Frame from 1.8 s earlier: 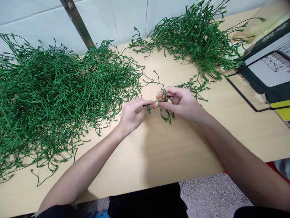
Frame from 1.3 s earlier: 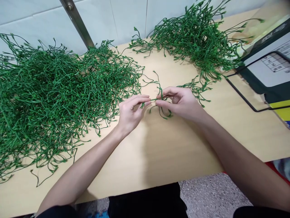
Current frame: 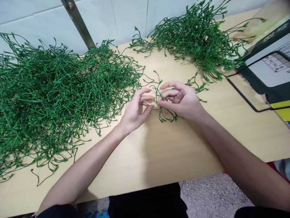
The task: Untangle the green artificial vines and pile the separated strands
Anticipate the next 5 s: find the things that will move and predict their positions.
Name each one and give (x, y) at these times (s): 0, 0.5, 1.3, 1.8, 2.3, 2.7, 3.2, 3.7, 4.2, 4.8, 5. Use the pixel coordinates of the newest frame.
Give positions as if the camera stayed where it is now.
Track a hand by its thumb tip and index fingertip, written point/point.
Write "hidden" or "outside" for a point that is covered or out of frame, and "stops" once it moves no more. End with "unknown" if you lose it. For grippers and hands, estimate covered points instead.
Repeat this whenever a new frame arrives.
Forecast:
left hand: (153, 107)/(152, 88) (154, 106)/(157, 103) (153, 104)/(153, 104) (153, 104)/(153, 103) (152, 104)/(153, 105) (154, 109)/(160, 109) (148, 107)/(155, 112) (148, 106)/(156, 105) (148, 107)/(154, 106) (157, 108)/(156, 104) (153, 101)/(148, 107)
right hand: (155, 104)/(161, 90) (155, 105)/(160, 91) (156, 106)/(163, 99) (157, 104)/(164, 102) (157, 103)/(154, 101) (158, 103)/(153, 104) (157, 103)/(150, 103) (159, 103)/(151, 104) (158, 105)/(152, 107) (158, 102)/(157, 98) (157, 104)/(157, 100)

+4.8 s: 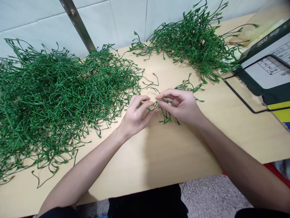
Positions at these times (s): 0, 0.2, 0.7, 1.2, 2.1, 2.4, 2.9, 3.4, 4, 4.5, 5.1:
left hand: (156, 110)/(155, 106) (152, 103)/(148, 109) (150, 101)/(143, 104) (151, 104)/(150, 101) (153, 107)/(152, 106) (154, 106)/(153, 107) (156, 108)/(153, 101) (150, 103)/(147, 86) (150, 105)/(144, 96) (150, 106)/(150, 106) (149, 107)/(152, 109)
right hand: (157, 104)/(156, 101) (156, 106)/(156, 102) (155, 108)/(158, 102) (158, 105)/(164, 99) (158, 101)/(164, 99) (159, 101)/(166, 102) (160, 102)/(166, 100) (158, 103)/(164, 100) (157, 105)/(162, 102) (159, 104)/(162, 105) (160, 106)/(161, 109)

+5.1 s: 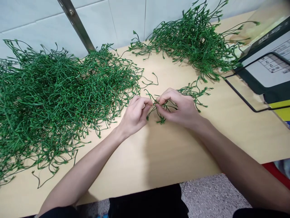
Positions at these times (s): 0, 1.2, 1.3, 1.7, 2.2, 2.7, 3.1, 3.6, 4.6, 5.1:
green artificial vine sprig: (169, 106) (171, 105) (173, 101) (171, 101) (167, 103) stops
single green vine strand: hidden hidden (153, 104) (143, 107) (143, 110) hidden hidden hidden hidden hidden
left hand: (148, 106)/(152, 108) (152, 105)/(152, 110) (148, 101)/(150, 104) (141, 98)/(143, 93) (155, 111)/(156, 104) (150, 106)/(153, 101) (153, 109)/(157, 105) (149, 106)/(155, 100) (147, 104)/(154, 102) (151, 105)/(153, 102)
right hand: (159, 105)/(160, 109) (160, 104)/(162, 108) (163, 100)/(166, 102) (160, 98)/(162, 99) (158, 104)/(157, 97) (157, 103)/(159, 96) (157, 103)/(161, 96) (155, 108)/(160, 96) (157, 108)/(159, 97) (157, 104)/(161, 96)

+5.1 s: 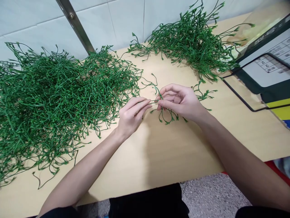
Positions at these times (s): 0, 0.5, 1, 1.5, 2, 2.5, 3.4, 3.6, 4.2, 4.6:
green artificial vine sprig: (167, 105) (167, 106) (167, 105) (168, 106) (167, 106) (167, 107) (171, 101) (171, 102) (167, 101) (166, 103)
left hand: (151, 106)/(152, 102) (149, 103)/(149, 101) (153, 106)/(148, 113) (156, 110)/(160, 105) (147, 103)/(150, 97) (150, 105)/(149, 105) (141, 99)/(144, 95) (142, 100)/(143, 89) (155, 112)/(158, 106) (153, 109)/(156, 105)
right hand: (156, 105)/(160, 96) (156, 104)/(161, 96) (157, 104)/(162, 95) (156, 105)/(162, 96) (156, 105)/(162, 97) (155, 108)/(161, 99) (159, 96)/(169, 89) (159, 96)/(169, 91) (156, 102)/(165, 95) (156, 108)/(165, 96)

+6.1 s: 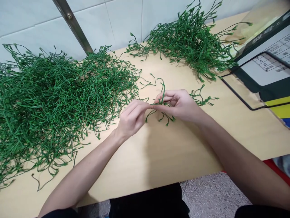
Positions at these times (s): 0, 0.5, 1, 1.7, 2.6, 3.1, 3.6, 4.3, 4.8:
left hand: (145, 109)/(153, 109) (145, 106)/(150, 110) (144, 104)/(147, 107) (155, 115)/(160, 100) (148, 106)/(146, 103) (149, 107)/(148, 105) (148, 107)/(148, 107) (149, 105)/(147, 99) (153, 113)/(157, 109)
right hand: (152, 110)/(155, 105) (152, 104)/(158, 101) (153, 103)/(160, 99) (152, 107)/(158, 101) (152, 110)/(158, 105) (153, 108)/(157, 106) (154, 107)/(156, 106) (156, 105)/(158, 105) (154, 104)/(160, 99)

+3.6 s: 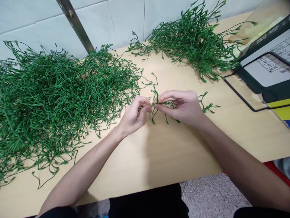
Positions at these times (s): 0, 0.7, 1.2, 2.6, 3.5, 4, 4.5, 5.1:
single green vine strand: hidden hidden hidden hidden (145, 102) (144, 102) (137, 97) hidden
left hand: (149, 107)/(149, 106) (150, 105)/(149, 99) (155, 113)/(159, 109) (149, 106)/(152, 102) (149, 104)/(143, 103) (151, 103)/(142, 101) (141, 99)/(142, 96) (147, 103)/(152, 104)
right hand: (156, 107)/(158, 106) (157, 105)/(159, 105) (156, 104)/(162, 99) (156, 106)/(160, 102) (156, 104)/(155, 104) (159, 102)/(153, 106) (160, 98)/(163, 97) (156, 104)/(160, 99)

